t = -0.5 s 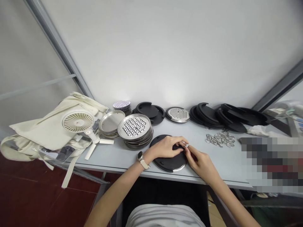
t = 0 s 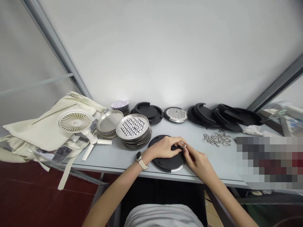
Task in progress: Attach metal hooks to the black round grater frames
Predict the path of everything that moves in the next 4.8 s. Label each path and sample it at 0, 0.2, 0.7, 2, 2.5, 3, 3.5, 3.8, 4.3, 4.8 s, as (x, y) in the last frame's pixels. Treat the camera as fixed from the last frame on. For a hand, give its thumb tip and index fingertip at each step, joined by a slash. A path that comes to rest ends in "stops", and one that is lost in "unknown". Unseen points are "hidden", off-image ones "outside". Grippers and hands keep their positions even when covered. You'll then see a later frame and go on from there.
small metal wire hook: (184, 146) (183, 146) (184, 146) (184, 145) (185, 145) (183, 145) (183, 146) (183, 146) (191, 145) (185, 143)
left hand: (180, 150)/(188, 146) (180, 150)/(188, 146) (180, 150)/(188, 145) (181, 150)/(188, 145) (180, 150)/(189, 144) (181, 149)/(188, 144) (181, 150)/(187, 144) (181, 150)/(186, 145) (178, 147)/(186, 140) (180, 146)/(176, 144)
right hand: (185, 151)/(182, 153) (183, 151)/(181, 153) (184, 151)/(184, 155) (185, 147)/(183, 153) (186, 149)/(185, 156) (185, 146)/(186, 157) (184, 147)/(188, 158) (184, 148)/(188, 159) (193, 146)/(200, 157) (188, 144)/(189, 153)

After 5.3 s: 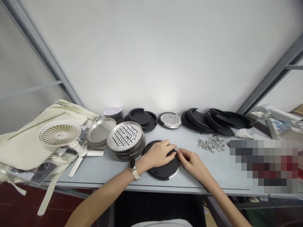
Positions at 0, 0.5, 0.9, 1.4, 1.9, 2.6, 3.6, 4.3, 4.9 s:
left hand: (176, 153)/(177, 148) (176, 153)/(176, 149) (176, 153)/(176, 149) (176, 154)/(175, 150) (176, 153)/(176, 148) (176, 154)/(176, 149) (176, 153)/(184, 147) (175, 153)/(184, 145) (176, 153)/(181, 146)
right hand: (177, 151)/(183, 160) (178, 152)/(181, 158) (178, 153)/(180, 157) (178, 153)/(179, 156) (178, 152)/(180, 156) (178, 152)/(182, 158) (178, 152)/(178, 156) (179, 152)/(178, 157) (177, 148)/(175, 154)

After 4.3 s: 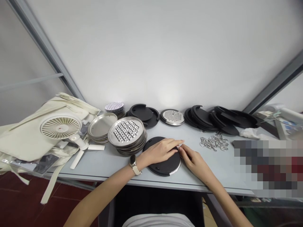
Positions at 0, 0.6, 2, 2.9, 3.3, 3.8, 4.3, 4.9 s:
black round frame with steel grater disc: (161, 156) (162, 156) (162, 157) (162, 157) (162, 158) (163, 158) (162, 157) (159, 165)
small metal wire hook: (179, 146) hidden hidden (179, 148) (179, 148) (180, 150) (209, 152) (199, 151)
left hand: (177, 150)/(187, 142) (178, 151)/(183, 144) (177, 151)/(182, 149) (176, 151)/(182, 148) (176, 151)/(183, 149) (178, 153)/(185, 150) (177, 151)/(184, 149) (171, 164)/(174, 155)
right hand: (180, 149)/(180, 154) (178, 145)/(176, 152) (180, 149)/(173, 148) (180, 150)/(175, 152) (181, 151)/(178, 155) (181, 153)/(180, 159) (210, 159)/(213, 165) (200, 158)/(202, 162)

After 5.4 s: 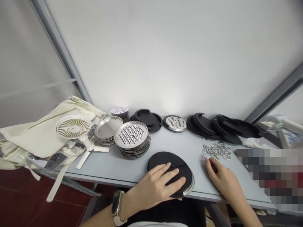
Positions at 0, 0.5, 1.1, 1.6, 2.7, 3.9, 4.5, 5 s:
black round frame with steel grater disc: (170, 175) (182, 158) (177, 121) stops
plain round steel plate: (109, 128) (109, 128) (109, 128) (109, 128) (109, 128) (108, 127) (113, 115) (185, 160)
left hand: (180, 200)/(185, 179) (173, 143)/(174, 143) (161, 175)/(165, 181) (150, 174)/(155, 181) (124, 157)/(125, 155) (112, 136)/(113, 136) (108, 118)/(110, 117) (186, 179)/(188, 176)
right hand: (205, 161)/(209, 168) (192, 155)/(191, 153) (181, 122)/(181, 124) (179, 128)/(181, 127) (184, 125)/(180, 128) (181, 127)/(179, 131) stops

